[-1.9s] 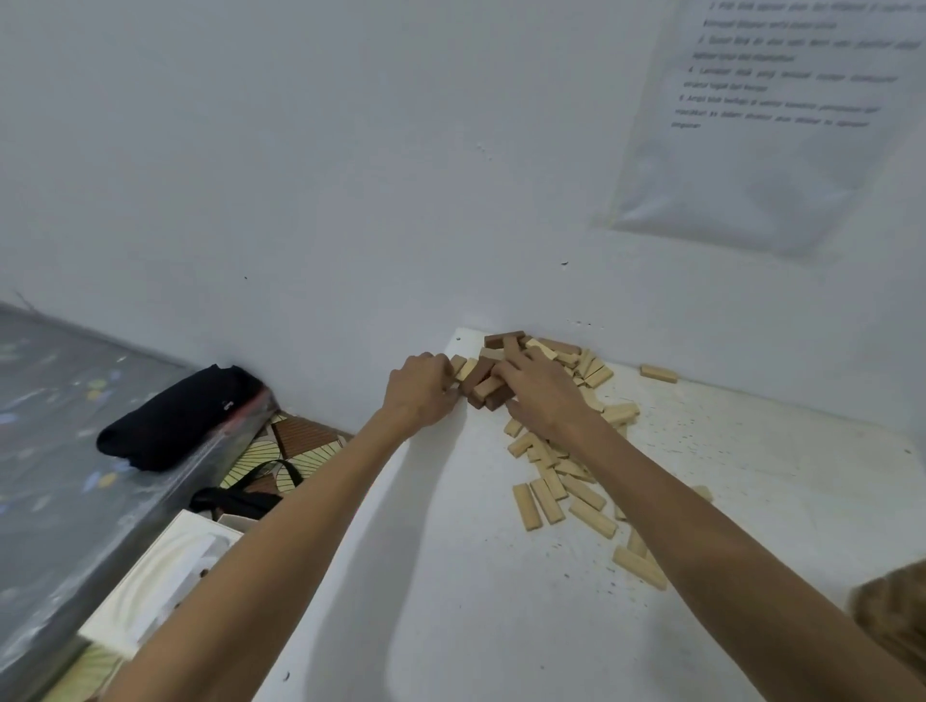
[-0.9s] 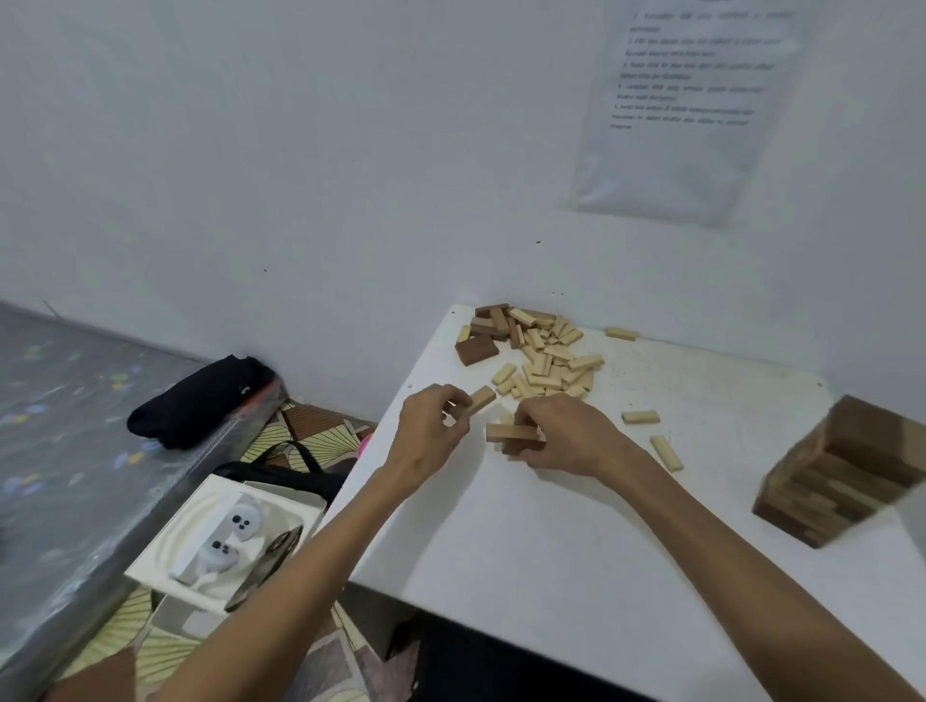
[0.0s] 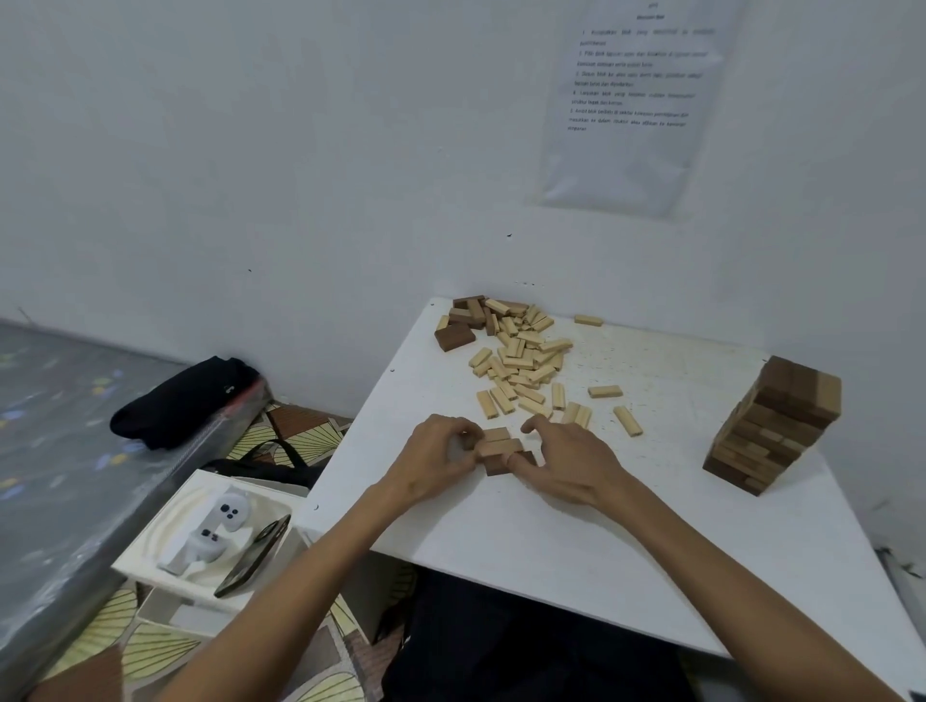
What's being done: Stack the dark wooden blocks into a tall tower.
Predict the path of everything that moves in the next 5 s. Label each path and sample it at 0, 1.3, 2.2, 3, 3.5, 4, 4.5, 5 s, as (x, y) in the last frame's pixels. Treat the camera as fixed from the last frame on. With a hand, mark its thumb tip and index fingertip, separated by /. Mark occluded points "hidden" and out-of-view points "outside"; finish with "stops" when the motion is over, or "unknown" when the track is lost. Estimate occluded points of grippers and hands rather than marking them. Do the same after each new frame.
set of three brown wooden blocks: (499, 449) (499, 445) (640, 339) (802, 369) (800, 375) stops
left hand: (480, 450)/(483, 434) (494, 475)/(477, 439) (630, 359)/(627, 329) (792, 386)/(788, 351) (789, 389)/(789, 354) (782, 392)/(782, 361) (779, 395)/(780, 362) (738, 347)/(735, 316)
right hand: (511, 452)/(522, 426) (510, 470)/(506, 435) (652, 361)/(660, 329) (819, 392)/(829, 362) (814, 400)/(828, 369) (810, 409)/(824, 372) (809, 411)/(826, 373) (777, 341)/(790, 318)

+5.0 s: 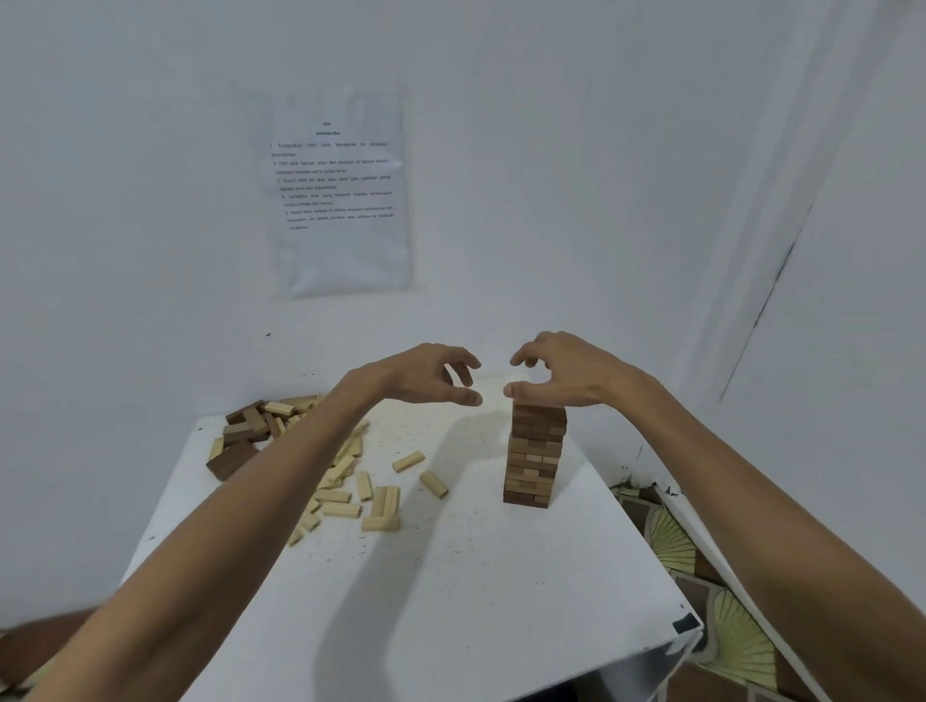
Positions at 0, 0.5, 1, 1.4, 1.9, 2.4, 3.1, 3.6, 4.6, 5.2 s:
set of three dark brown wooden blocks: (230, 460) (230, 460) (230, 460) (240, 453) (242, 460) (276, 506) (310, 587) (331, 590) (357, 458) (467, 385)
left hand: (483, 398)/(478, 368) (311, 423)/(311, 412) (222, 456)/(226, 450) (247, 458)/(237, 456) (240, 462)/(235, 437) (264, 526)/(253, 513) (313, 609)/(309, 577) (329, 627)/(320, 570) (356, 483)/(346, 441) (466, 407)/(461, 378)
right hand: (505, 387)/(513, 361) (372, 416)/(369, 394) (273, 447)/(272, 432) (279, 444)/(262, 432) (283, 442)/(286, 422) (299, 498)/(317, 492) (337, 593)/(359, 547) (344, 620)/(334, 564) (367, 481)/(362, 435) (474, 404)/(474, 371)

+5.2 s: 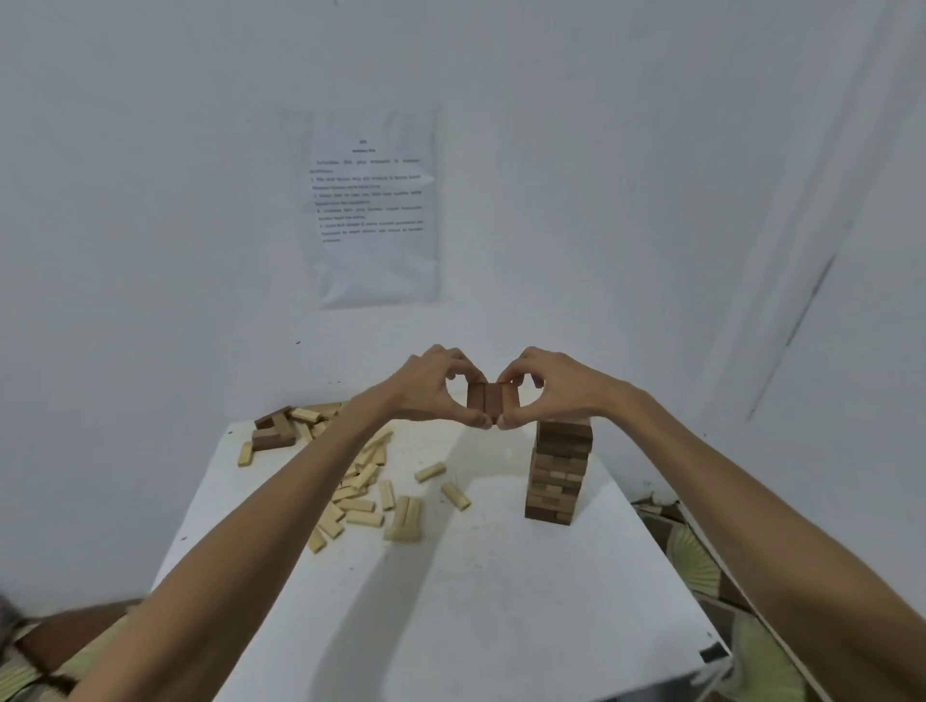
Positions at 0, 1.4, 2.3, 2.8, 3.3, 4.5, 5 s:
set of three dark brown wooden blocks: (492, 401) (565, 412) stops
left hand: (492, 423)/(486, 393) (563, 429)/(556, 399) (505, 391)/(499, 376) (361, 415)/(365, 406) (254, 430)/(252, 419) (279, 442)/(284, 414) (277, 465)/(271, 446)
right hand: (499, 420)/(499, 386) (574, 429)/(571, 396) (538, 371)/(538, 375) (411, 405)/(408, 392) (318, 421)/(317, 411) (306, 411)/(312, 405) (329, 431)/(334, 420)

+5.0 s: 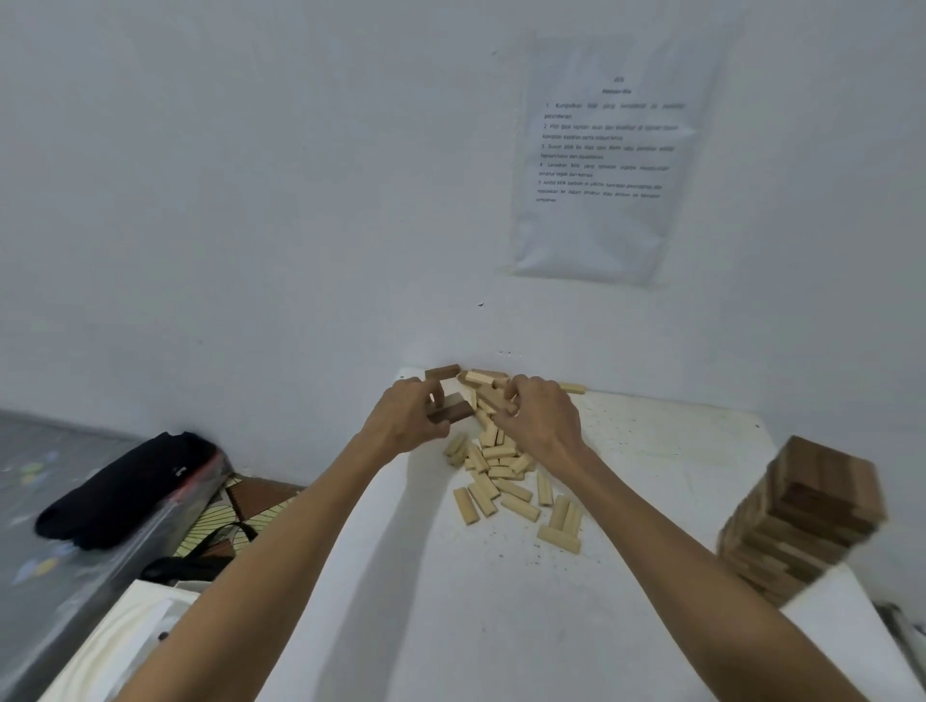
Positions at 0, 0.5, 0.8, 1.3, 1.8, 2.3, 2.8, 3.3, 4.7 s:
set of three mixed brown wooden blocks: (457, 410) (486, 541) (491, 581) (492, 576) (493, 574) (494, 574) (534, 506) (652, 428) (842, 463)
left hand: (447, 426)/(444, 405) (464, 558)/(452, 541) (472, 584)/(461, 561) (488, 626)/(467, 527) (489, 618)/(474, 556) (488, 613)/(473, 556) (521, 539)/(512, 489) (630, 453)/(627, 412) (814, 481)/(806, 432)
right hand: (504, 407)/(508, 396) (537, 559)/(539, 532) (541, 613)/(533, 577) (525, 611)/(529, 545) (515, 612)/(505, 542) (513, 615)/(510, 551) (550, 543)/(552, 488) (664, 462)/(665, 413) (855, 503)/(859, 451)

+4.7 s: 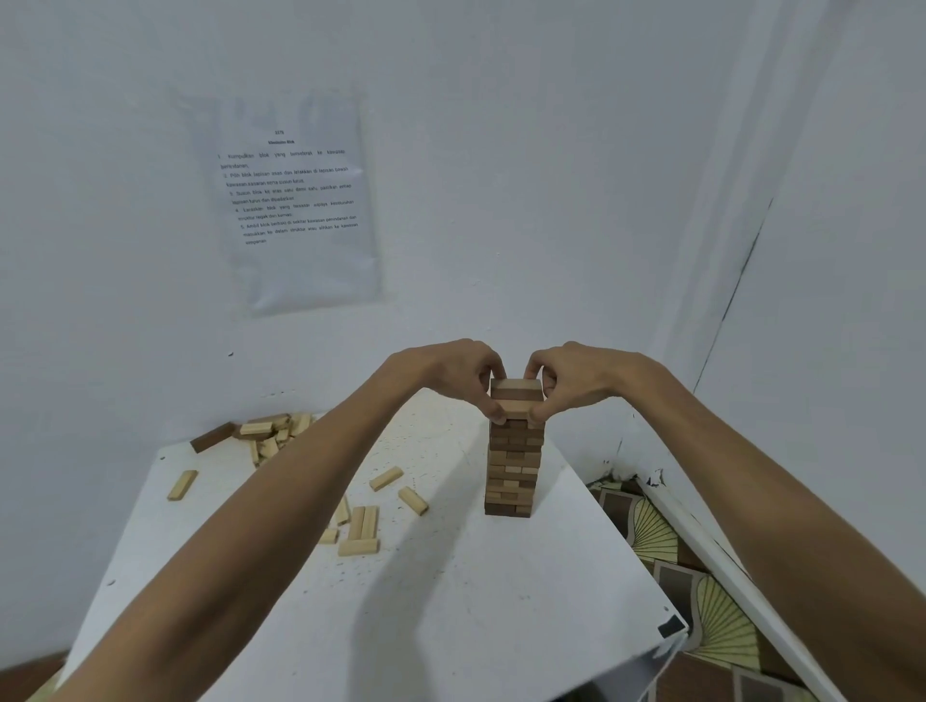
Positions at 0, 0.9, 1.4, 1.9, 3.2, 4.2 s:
left hand: (505, 415)/(501, 381) (503, 421)/(501, 371) (423, 391)/(421, 367) (260, 446)/(254, 434) (222, 423)/(208, 425) (220, 433)/(194, 431)
right hand: (527, 420)/(528, 383) (518, 414)/(526, 368) (435, 364)/(456, 356) (313, 438)/(320, 419) (237, 423)/(265, 424) (237, 437)/(258, 409)

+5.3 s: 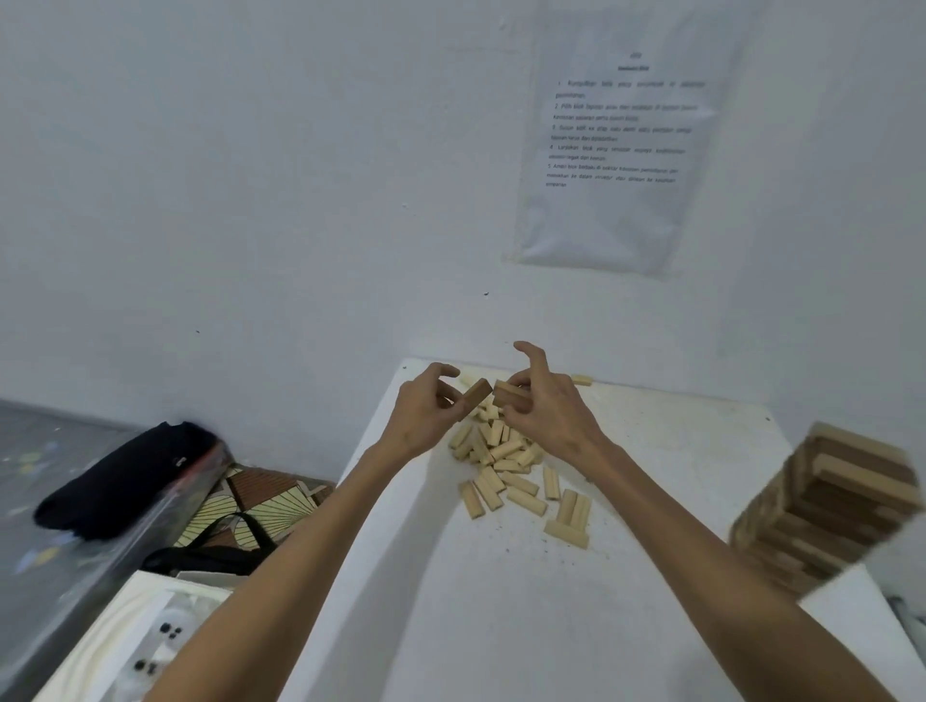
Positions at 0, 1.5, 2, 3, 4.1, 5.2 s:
set of three brown wooden blocks with lighter middle: (496, 395) (532, 556) (538, 581) (536, 587) (553, 544) (837, 415)
left hand: (483, 391)/(460, 378) (503, 553)/(506, 519) (530, 630)/(533, 543) (536, 627)/(526, 557) (548, 582)/(544, 515) (837, 441)/(820, 394)
right hand: (510, 409)/(518, 346) (551, 580)/(560, 510) (557, 625)/(546, 548) (541, 636)/(539, 553) (566, 580)/(560, 512) (850, 445)/(843, 391)

